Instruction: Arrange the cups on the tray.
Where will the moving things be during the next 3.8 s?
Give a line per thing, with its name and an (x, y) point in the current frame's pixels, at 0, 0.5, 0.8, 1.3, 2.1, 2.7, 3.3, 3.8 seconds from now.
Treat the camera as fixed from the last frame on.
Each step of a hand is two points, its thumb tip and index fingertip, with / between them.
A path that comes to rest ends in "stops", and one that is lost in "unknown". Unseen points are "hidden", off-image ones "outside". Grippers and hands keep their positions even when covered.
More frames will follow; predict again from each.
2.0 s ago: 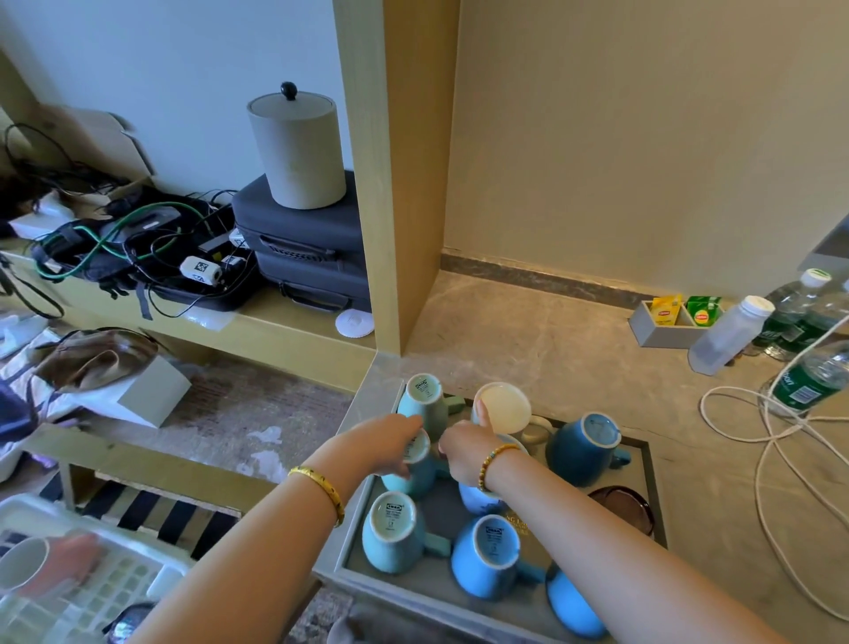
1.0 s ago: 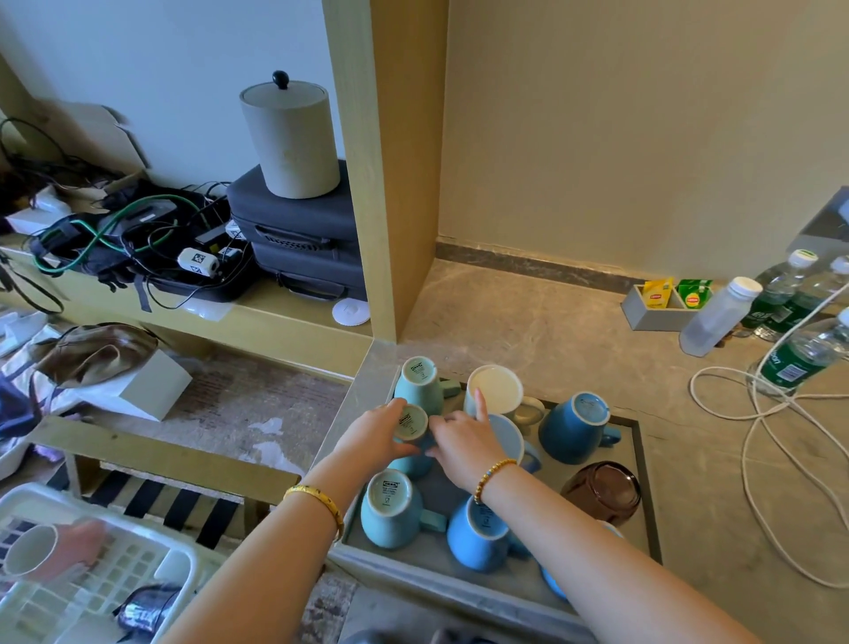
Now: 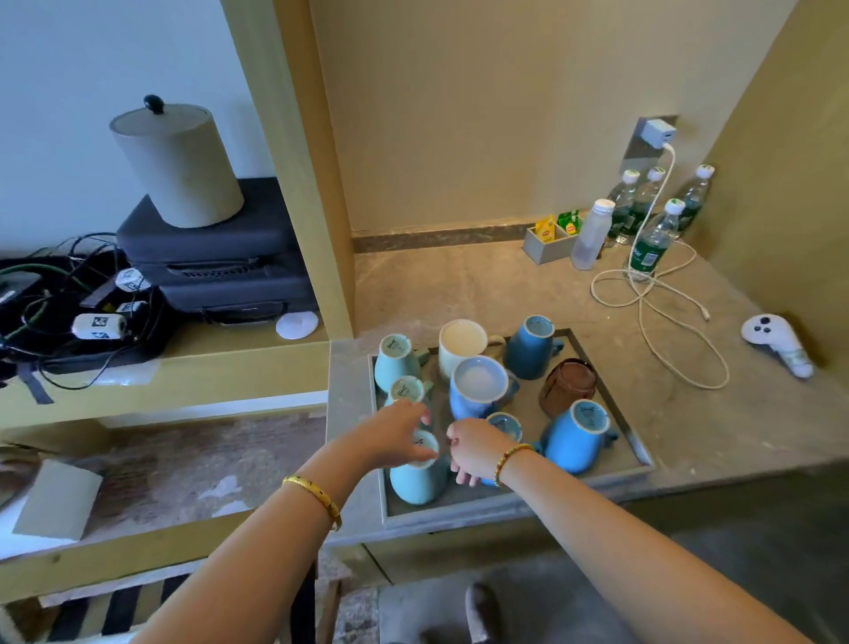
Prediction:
mint green mug: (418, 470) (415, 471) (418, 473) (417, 469) (440, 452) stops
left hand: (436, 451)/(429, 419) (425, 472)/(422, 431) (437, 471)/(418, 433) (439, 470)/(416, 431) (464, 352)/(461, 315) (477, 355)/(456, 321) (477, 341)/(446, 316) (487, 411)/(476, 351)
right hand: (453, 450)/(450, 453) (431, 488)/(434, 475) (434, 486)/(429, 447) (461, 447)/(448, 435) (514, 336)/(508, 342) (503, 337)/(492, 342) (495, 335)/(489, 341) (515, 376)/(512, 384)

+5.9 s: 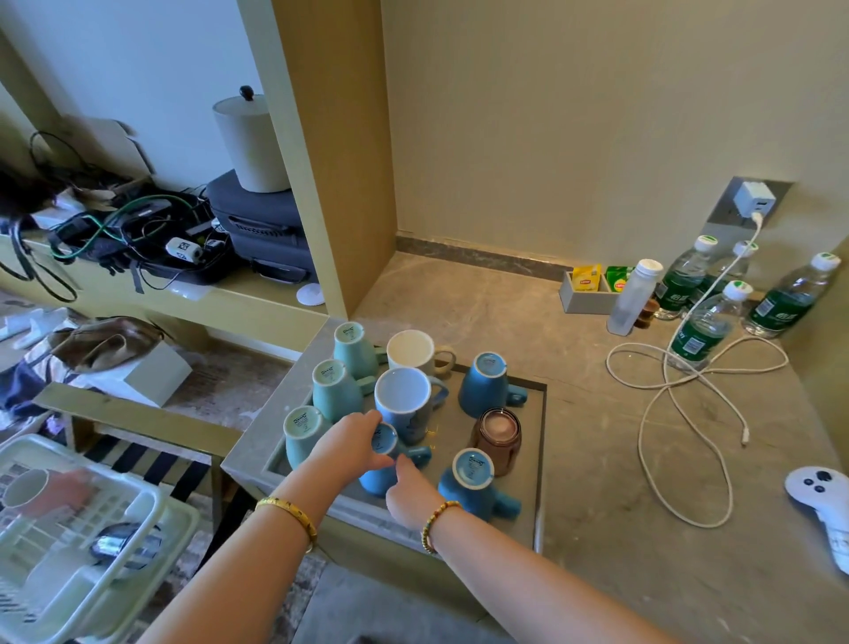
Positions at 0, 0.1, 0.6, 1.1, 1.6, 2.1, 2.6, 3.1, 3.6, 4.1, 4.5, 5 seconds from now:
left hand: (393, 458)/(377, 431) (398, 457)/(379, 431) (406, 402)/(395, 381) (464, 381)/(473, 353) (484, 386)/(497, 355) (421, 366)/(429, 328) (397, 379)/(431, 332) (385, 375)/(420, 334) (424, 388)/(414, 355) (423, 413)/(421, 353) (405, 413)/(409, 358) (409, 403)/(395, 374)

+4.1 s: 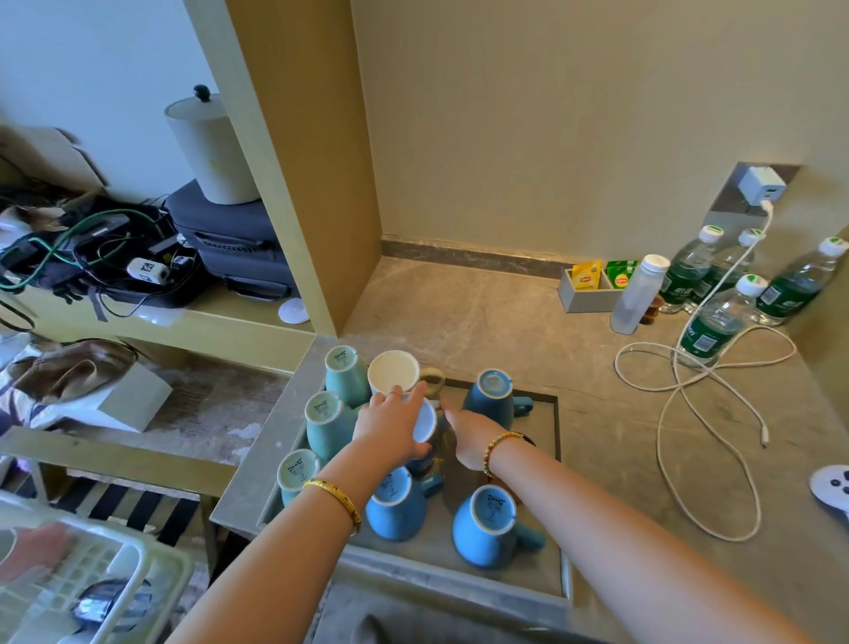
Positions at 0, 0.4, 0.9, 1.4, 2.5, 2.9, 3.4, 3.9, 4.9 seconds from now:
wide pale blue mug: (417, 429) (402, 429) (391, 426) (377, 425) stops
blue mug: (395, 502) (395, 502) (395, 502) (391, 506) (378, 509) stops
dark blue mug: (490, 398) (490, 398) (490, 398) (490, 398) (489, 403) (482, 407) (460, 403) (473, 395) (456, 394)
brown glass cup: (520, 446) (520, 446) (520, 446) (520, 446) (520, 446) (520, 446) (520, 446) (520, 446) (462, 453)
left hand: (430, 445)/(422, 378) (410, 448)/(409, 384) (415, 440)/(396, 405) (393, 509)/(390, 459) (482, 403)/(486, 356) (483, 399)/(488, 369) (466, 391)/(461, 360) (491, 393)/(486, 377) (467, 456)/(464, 419)
right hand: (464, 443)/(441, 388) (445, 441)/(426, 391) (438, 445)/(428, 438) (408, 517)/(419, 503) (521, 399)/(517, 374) (507, 411)/(488, 402) (483, 404)/(468, 382) (511, 416)/(501, 431) (472, 435)/(474, 446)

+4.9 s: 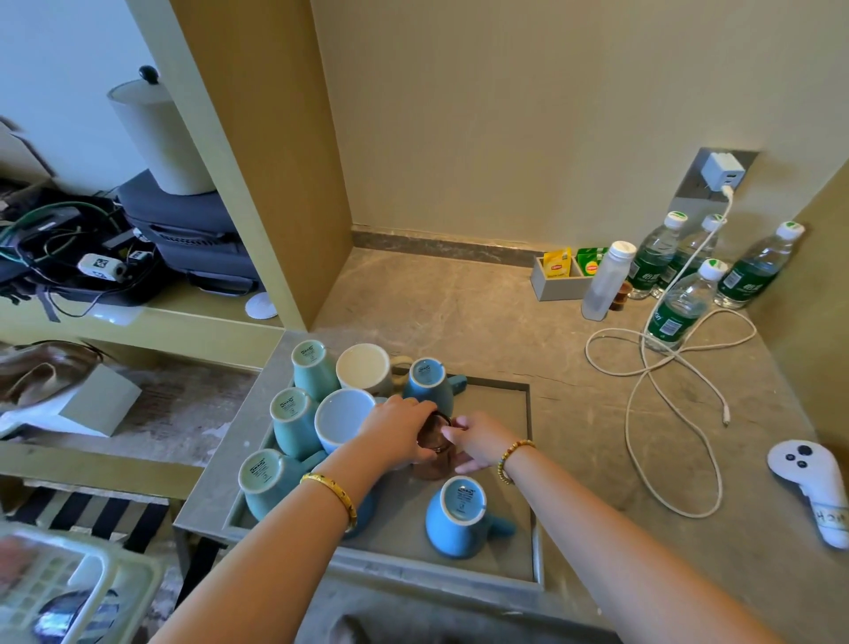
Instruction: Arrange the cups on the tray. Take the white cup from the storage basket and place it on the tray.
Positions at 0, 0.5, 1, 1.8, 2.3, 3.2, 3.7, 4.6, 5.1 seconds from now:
brown glass cup: (434, 445) (428, 445) (424, 435) (424, 435) (425, 440) (411, 435) stops
blue mug: (458, 517) (458, 517) (461, 516) (410, 511) (405, 519) stops
left hand: (439, 448)/(436, 411) (432, 446)/(429, 406) (465, 539)/(481, 478) (427, 522)/(402, 475) (419, 461)/(424, 430) (406, 530)/(414, 469) (230, 384)/(242, 374) outside outside
right hand: (443, 426)/(446, 437) (435, 435)/(441, 437) (493, 463)/(475, 465) (430, 514)/(423, 496) (455, 464)/(451, 446) (453, 452)/(438, 443) (284, 380)/(267, 374) (18, 617)/(48, 603) (38, 600)/(52, 592)

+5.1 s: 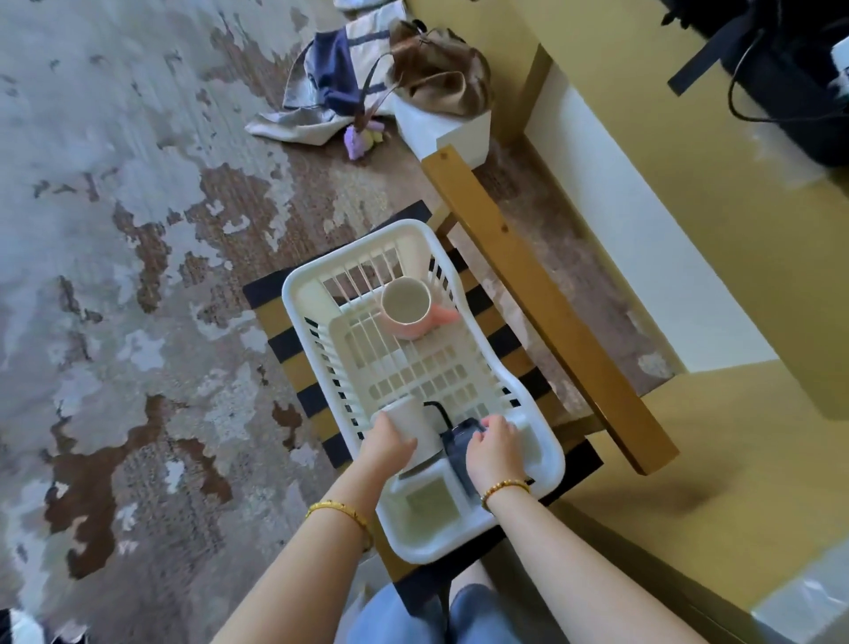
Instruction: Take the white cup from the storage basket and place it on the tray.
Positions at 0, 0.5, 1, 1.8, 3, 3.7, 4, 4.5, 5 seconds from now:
white ribbed cup with dark handle: (409, 429) (404, 427) (411, 395) (486, 326) hidden outside outside outside outside
left hand: (410, 435)/(381, 413) (426, 426)/(381, 424) (444, 395)/(374, 379) (534, 350)/(432, 281) unknown
right hand: (481, 428)/(481, 420) (427, 420)/(423, 419) (441, 399)/(425, 375) (572, 330)/(580, 292) unknown

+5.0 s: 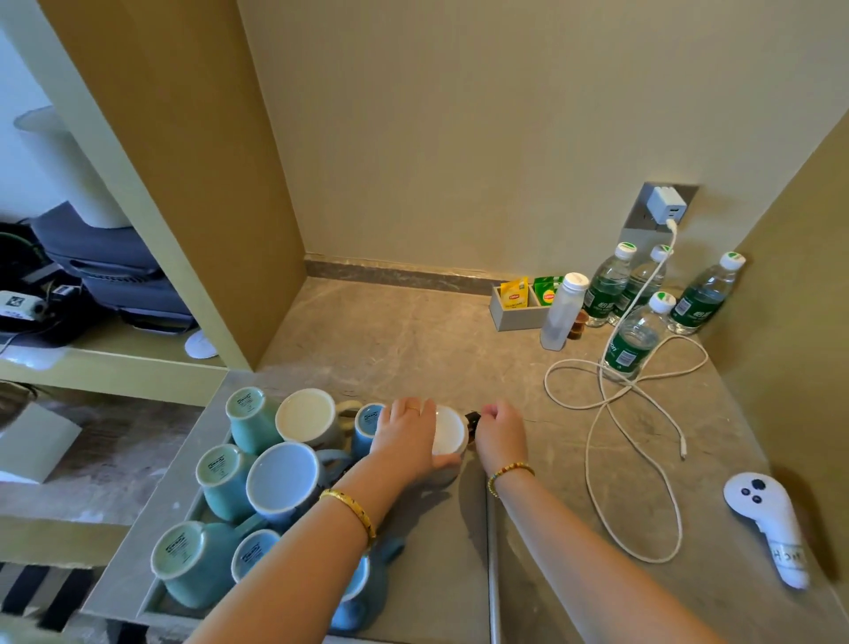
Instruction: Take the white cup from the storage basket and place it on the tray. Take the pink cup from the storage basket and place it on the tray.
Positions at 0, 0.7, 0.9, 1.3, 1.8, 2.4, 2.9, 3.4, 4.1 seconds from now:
white ribbed cup with dark handle: (444, 440) (394, 471) stops
pink cup: outside outside outside outside outside outside outside outside (323, 353)
left hand: (459, 448)/(428, 392) outside outside outside outside outside outside outside (323, 435)/(261, 315)
right hand: (489, 416)/(478, 413) (15, 479)/outside outside outside outside outside outside outside (375, 367)/(354, 381)

